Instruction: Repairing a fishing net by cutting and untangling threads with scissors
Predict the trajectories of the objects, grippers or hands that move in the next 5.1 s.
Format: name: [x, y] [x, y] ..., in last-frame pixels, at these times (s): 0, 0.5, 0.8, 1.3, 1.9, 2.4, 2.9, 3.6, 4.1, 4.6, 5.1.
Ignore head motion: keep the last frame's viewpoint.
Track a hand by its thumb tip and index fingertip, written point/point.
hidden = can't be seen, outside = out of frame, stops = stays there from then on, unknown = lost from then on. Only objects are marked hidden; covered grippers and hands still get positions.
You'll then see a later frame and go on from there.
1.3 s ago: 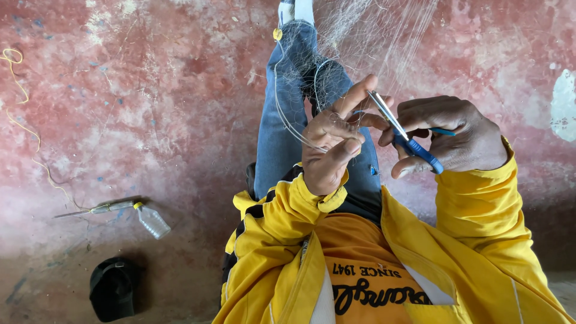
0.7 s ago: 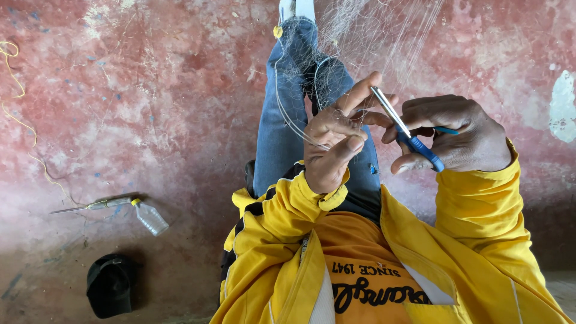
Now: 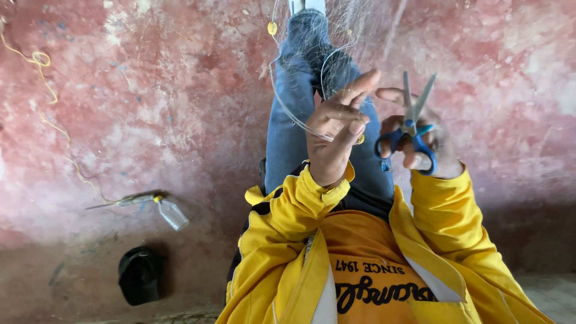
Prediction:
blue-handled scissors: [409, 126] [365, 141] [396, 131] [389, 111] [395, 158] [389, 163] [375, 162] [370, 160] [421, 143] [399, 106] [396, 128]
clear fishing net with yellow floats: [328, 63] [325, 45] [324, 49] [332, 68] [348, 62] [339, 65] [318, 69] [305, 67] [304, 63] [314, 59] [325, 52]
small teal tool: [425, 130] [380, 141] [406, 140] [404, 126] [415, 164] [408, 166] [394, 164] [390, 167] [436, 151] [417, 121] [414, 139]
left hand: [364, 129]/[361, 125] [327, 95]/[328, 66] [315, 101]/[318, 76] [331, 149]/[339, 140] [322, 114]/[346, 85] [298, 120]/[343, 95] [286, 139]/[295, 138] [269, 143]/[278, 146] [290, 141]/[277, 146] [310, 136]/[282, 156] [281, 140]/[270, 116]
right hand: [407, 165]/[386, 93] [366, 175]/[343, 146] [371, 159]/[365, 136] [356, 135]/[366, 109] [368, 164]/[385, 153] [368, 161]/[376, 150] [353, 162]/[362, 153] [347, 162]/[359, 155] [381, 166]/[408, 130] [350, 129]/[368, 108] [357, 141]/[374, 124]

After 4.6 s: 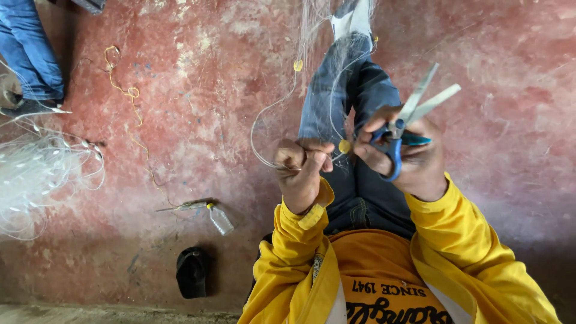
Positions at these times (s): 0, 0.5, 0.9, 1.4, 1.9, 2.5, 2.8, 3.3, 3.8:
blue-handled scissors: [398, 127] [399, 147] [392, 155] [396, 150] [390, 152] [387, 157] [379, 156] [381, 156] [387, 150]
small teal tool: [416, 140] [418, 157] [410, 164] [413, 160] [408, 160] [411, 149] [410, 152] [414, 153] [421, 149]
left hand: [322, 154]/[299, 171] [294, 158]/[279, 140] [293, 148]/[292, 137] [309, 138]/[316, 138] [301, 146]/[297, 150] [329, 149]/[300, 166] [330, 157]/[297, 169] [335, 161]/[303, 169] [335, 154]/[301, 164]
right hand: [352, 148]/[368, 129] [363, 159]/[376, 143] [359, 163]/[371, 150] [361, 157]/[371, 144] [358, 160]/[366, 149] [368, 179]/[362, 141] [373, 185]/[362, 149] [376, 187]/[362, 155] [379, 175]/[369, 144]

